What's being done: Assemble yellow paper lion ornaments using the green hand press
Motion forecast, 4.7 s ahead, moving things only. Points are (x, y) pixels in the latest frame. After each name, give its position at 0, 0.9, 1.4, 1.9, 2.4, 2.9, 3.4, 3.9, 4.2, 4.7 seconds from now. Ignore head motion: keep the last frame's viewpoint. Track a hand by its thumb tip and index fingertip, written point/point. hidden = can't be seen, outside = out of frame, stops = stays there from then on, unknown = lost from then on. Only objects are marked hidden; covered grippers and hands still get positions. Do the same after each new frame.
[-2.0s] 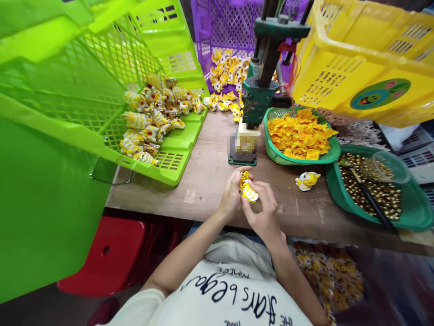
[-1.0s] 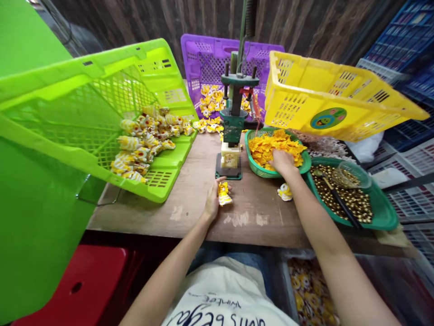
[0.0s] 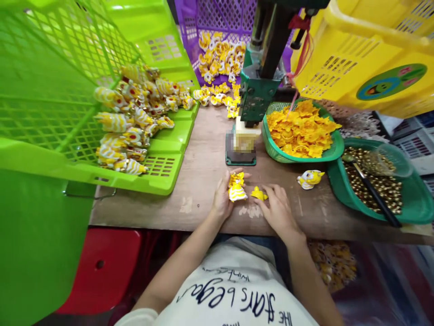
yellow and white lion ornament: (237, 187) (246, 190) (247, 190) (246, 189) (245, 189) (249, 188) (249, 180) (259, 155) (260, 147) (256, 154)
yellow lion head back piece: (258, 193) (249, 183) (248, 183) (246, 183) (246, 184) (250, 184) (250, 175) (258, 147) (260, 139) (251, 148)
left hand: (229, 170)/(242, 170) (239, 177)/(249, 174) (241, 181)/(247, 172) (240, 182)/(245, 172) (239, 183)/(245, 172) (246, 184)/(251, 173) (244, 170)/(245, 162) (220, 137)/(222, 132) (227, 139)/(229, 134) (230, 140)/(235, 134)
right hand: (260, 196)/(257, 187) (250, 189)/(252, 179) (247, 190)/(252, 181) (246, 191)/(251, 182) (246, 192)/(250, 183) (249, 192)/(251, 185) (249, 189)/(255, 175) (273, 157)/(265, 156) (261, 155)/(268, 144) (253, 156)/(256, 146)

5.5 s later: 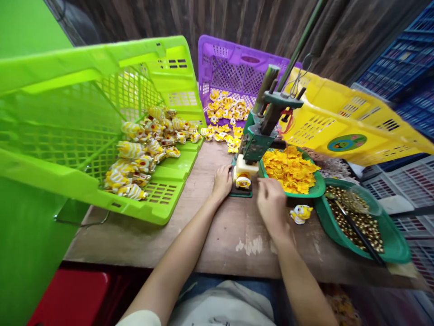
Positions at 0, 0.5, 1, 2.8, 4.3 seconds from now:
yellow and white lion ornament: (243, 182) (243, 182) (243, 182) (243, 182) (282, 211)

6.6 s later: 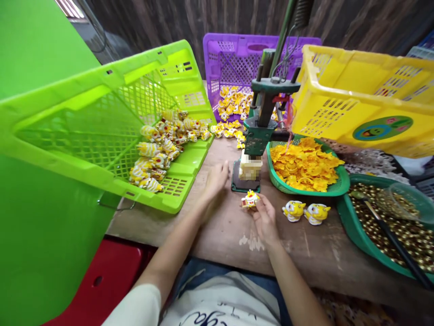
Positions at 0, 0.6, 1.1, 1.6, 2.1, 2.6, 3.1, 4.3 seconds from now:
yellow and white lion ornament: (250, 200) (257, 198) (259, 199) (255, 202) (247, 209) (242, 226) (243, 246) (244, 203)
yellow and white lion face piece: hidden hidden (220, 131) (243, 199) (239, 203) (237, 214) (240, 232) (241, 194)
right hand: (256, 199)/(252, 196) (265, 193)/(255, 192) (267, 194)/(257, 193) (264, 198)/(253, 195) (255, 210)/(247, 198) (237, 234)/(242, 217) (239, 254)/(241, 236) (269, 192)/(270, 181)

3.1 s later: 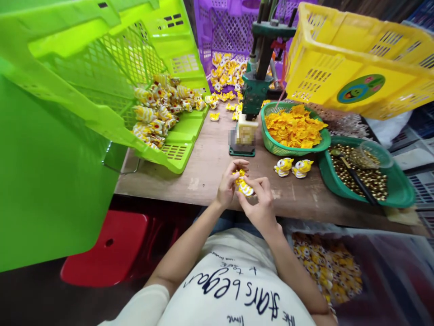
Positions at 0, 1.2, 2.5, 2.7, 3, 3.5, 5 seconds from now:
yellow and white lion ornament: (283, 167) hidden (264, 165) (265, 166) (265, 168) (269, 171) (279, 164)
yellow and white lion ornament: (243, 185) (242, 157) (242, 153) (242, 152) (243, 155) (243, 155) (235, 153)
yellow and white lion face piece: (240, 175) (239, 150) (242, 147) (242, 147) (243, 150) (243, 150) (235, 148)
left hand: (239, 172)/(246, 164) (237, 142)/(244, 142) (239, 139)/(249, 142) (239, 139)/(249, 142) (241, 140)/(251, 144) (242, 141)/(251, 145) (232, 139)/(243, 140)
right hand: (240, 192)/(241, 178) (263, 148)/(264, 140) (269, 156)/(265, 157) (270, 158)/(263, 157) (269, 164)/(263, 160) (277, 170)/(268, 164) (288, 116)/(288, 113)

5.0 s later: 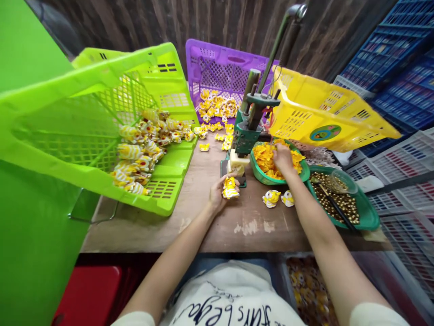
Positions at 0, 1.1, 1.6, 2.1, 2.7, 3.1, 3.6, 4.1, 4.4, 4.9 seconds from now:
yellow and white lion ornament: (231, 188) (234, 194) (239, 199) (239, 201) (242, 204) (241, 205) (242, 205) (243, 205) (243, 204) (243, 200)
yellow lion head back piece: hidden (252, 192) (241, 194) stops
yellow and white lion face piece: (230, 183) (234, 187) (235, 191) (235, 195) (237, 194) (236, 196) stops
left hand: (226, 175)/(237, 174) (229, 182)/(239, 182) (236, 194)/(240, 183) (236, 196)/(238, 182) (237, 192)/(240, 185) (237, 194)/(239, 186) (238, 190)/(241, 184) (241, 194)/(240, 183) (243, 201)/(243, 182) (246, 199)/(241, 183)
right hand: (275, 150)/(274, 147) (248, 197)/(251, 190) (240, 201)/(245, 192) (239, 203)/(244, 195) (242, 199)/(245, 196) (241, 200)/(244, 198) (244, 197)/(246, 195) (243, 200)/(245, 198) (245, 202)/(246, 198) (245, 206)/(245, 198)

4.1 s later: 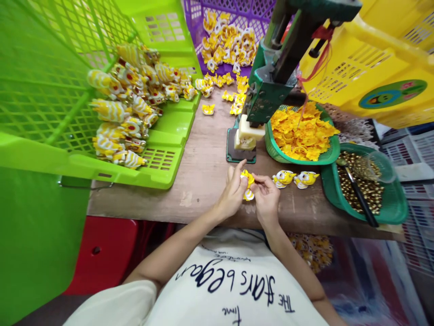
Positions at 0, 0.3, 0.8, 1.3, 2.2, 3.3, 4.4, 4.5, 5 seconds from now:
yellow and white lion ornament: (248, 187) (248, 187) (248, 181) (240, 181) (242, 180) (239, 180) (240, 179) (239, 179) (245, 179)
yellow lion head back piece: (249, 179) (250, 181) (249, 176) (235, 176) (237, 176) (234, 176) (239, 170) (239, 169) (241, 173)
left hand: (247, 176)/(246, 160) (249, 186)/(251, 161) (252, 181)/(249, 160) (232, 162)/(238, 166) (234, 166)/(241, 167) (233, 161)/(239, 165) (237, 160)/(238, 168) (237, 160)/(238, 168) (237, 164)/(242, 170)
right hand: (249, 182)/(251, 178) (251, 186)/(253, 180) (250, 188)/(251, 180) (235, 193)/(251, 173) (241, 193)/(251, 174) (238, 190)/(247, 173) (259, 181)/(248, 179) (257, 182)/(248, 178) (248, 188)/(254, 174)

